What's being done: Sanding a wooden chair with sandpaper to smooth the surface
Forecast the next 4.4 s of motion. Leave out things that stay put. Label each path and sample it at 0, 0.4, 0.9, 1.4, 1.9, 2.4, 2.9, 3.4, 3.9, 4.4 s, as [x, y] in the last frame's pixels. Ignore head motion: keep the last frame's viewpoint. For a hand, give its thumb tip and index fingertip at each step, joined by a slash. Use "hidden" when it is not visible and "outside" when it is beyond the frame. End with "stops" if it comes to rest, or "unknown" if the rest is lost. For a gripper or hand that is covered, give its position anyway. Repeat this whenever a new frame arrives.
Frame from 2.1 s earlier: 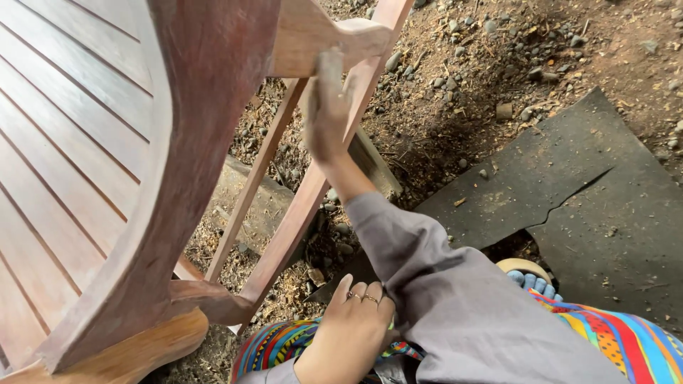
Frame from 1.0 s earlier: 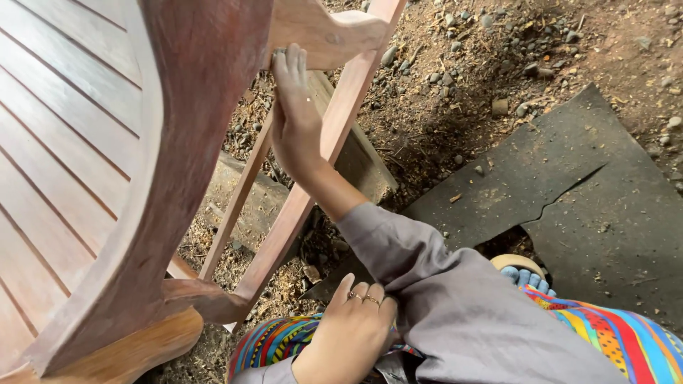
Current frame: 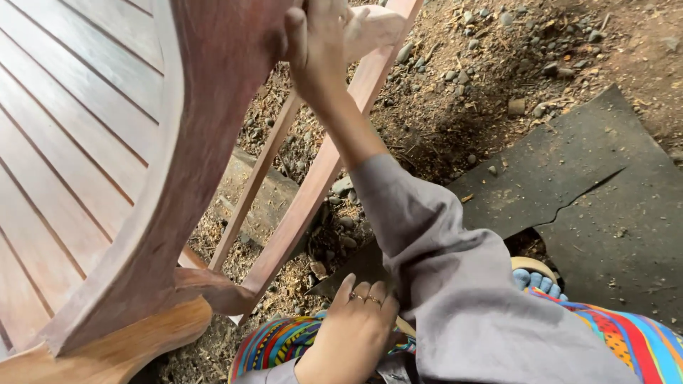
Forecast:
small grey sandpaper piece: [323, 39] [340, 31] [362, 23] [380, 44] [380, 43] [385, 33] [389, 34] [382, 32] [384, 35] [364, 28]
left hand: [392, 319]/[388, 310] [396, 329]/[390, 312] [395, 325]/[391, 307] [403, 330]/[397, 299] [404, 343]/[400, 290] [401, 328]/[396, 289] [396, 323]/[399, 287] [397, 330]/[393, 297] [399, 335]/[393, 296] [391, 325]/[389, 300]
right hand: [287, 34]/outside [273, 53]/outside [316, 47]/[347, 9] [359, 49]/[383, 37] [370, 33]/[391, 34] [366, 38]/[388, 26] [366, 39]/[389, 25] [351, 44]/[379, 23] [341, 47]/[371, 24] [322, 45]/[341, 27]

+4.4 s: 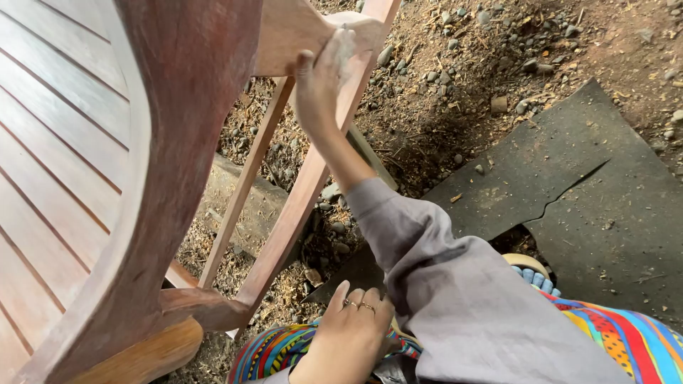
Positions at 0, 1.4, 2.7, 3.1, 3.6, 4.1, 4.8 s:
small grey sandpaper piece: [343, 36] hidden [296, 33] [367, 28] [342, 44] [363, 27] [337, 30]
left hand: [388, 332]/[384, 308] [386, 324]/[391, 303] [393, 336]/[386, 315] [394, 341]/[390, 296] [394, 329]/[387, 304] [400, 342]/[392, 297] [385, 326]/[379, 314]
right hand: [301, 57]/[321, 36] [237, 64]/outside [262, 99]/[296, 37] [344, 42]/[367, 19] [312, 64]/[338, 33] [355, 26]/[376, 26] [311, 49]/[333, 25]

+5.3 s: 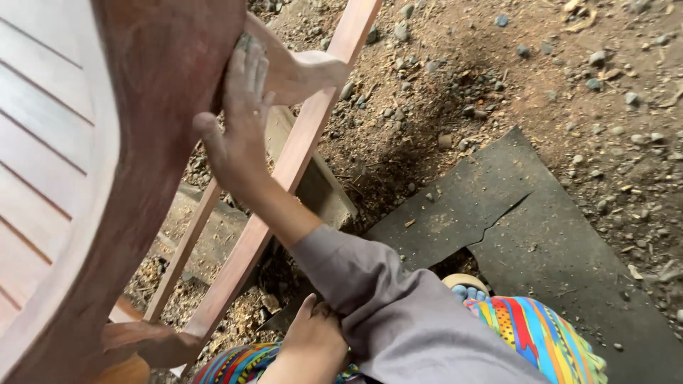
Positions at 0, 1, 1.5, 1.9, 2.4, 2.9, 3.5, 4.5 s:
small grey sandpaper piece: [244, 46] [332, 74] [277, 90] [290, 88] [346, 107] [280, 218] [291, 167] [301, 124]
left hand: [341, 343]/[342, 323] [351, 329]/[354, 317] [352, 324]/[349, 310] [339, 314]/[342, 276] [286, 314]/[283, 269] [238, 287]/[224, 271] [312, 197]/[305, 174] [325, 141]/[317, 106]
right hand: [219, 104]/[253, 50] [309, 71]/[332, 60] [253, 103]/[282, 70] [277, 105]/[288, 72] [338, 107]/[335, 81] [275, 221]/[276, 215] [329, 132]/[310, 122] [258, 75]/outside

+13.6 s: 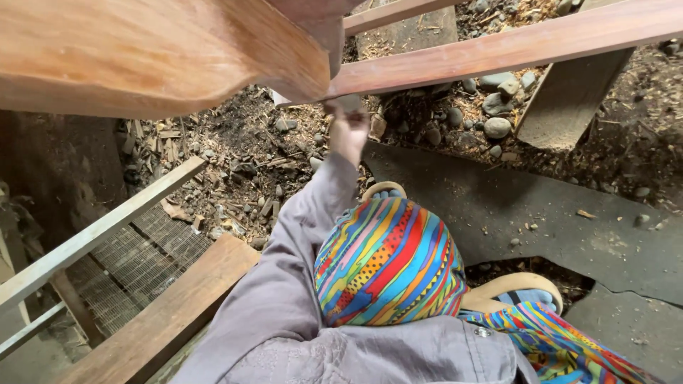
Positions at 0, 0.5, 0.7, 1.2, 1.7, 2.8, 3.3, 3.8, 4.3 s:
small grey sandpaper piece: [347, 106] [348, 106] [320, 117] [409, 125] [329, 152] [320, 93] [294, 92] [228, 96] [248, 92]
left hand: [332, 104]/[345, 109] [335, 104]/[348, 107] [303, 109]/[313, 113] [409, 123]/[401, 117] [335, 156]/[316, 144] [180, 161]/[127, 107] [151, 163]/[97, 114] [141, 155]/[94, 110] [137, 129]/[57, 109]

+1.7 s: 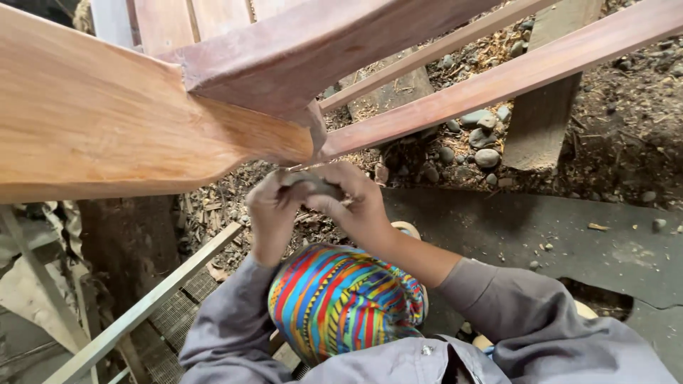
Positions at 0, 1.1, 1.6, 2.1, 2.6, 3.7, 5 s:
small grey sandpaper piece: [312, 185] [291, 140] [273, 142] [222, 149] [235, 145] [283, 149] [332, 96]
left hand: [320, 188]/[306, 181] [189, 192]/[159, 163] [172, 196]/[142, 171] [167, 193]/[141, 169] [164, 176]/[120, 170] [181, 160]/[116, 164] [204, 151]/[110, 170]
right hand: [305, 199]/[312, 169] [293, 169]/[287, 143] [292, 174]/[278, 145] [248, 190]/[238, 156] [241, 178]/[237, 155] [271, 166]/[268, 143] [338, 94]/[337, 93]

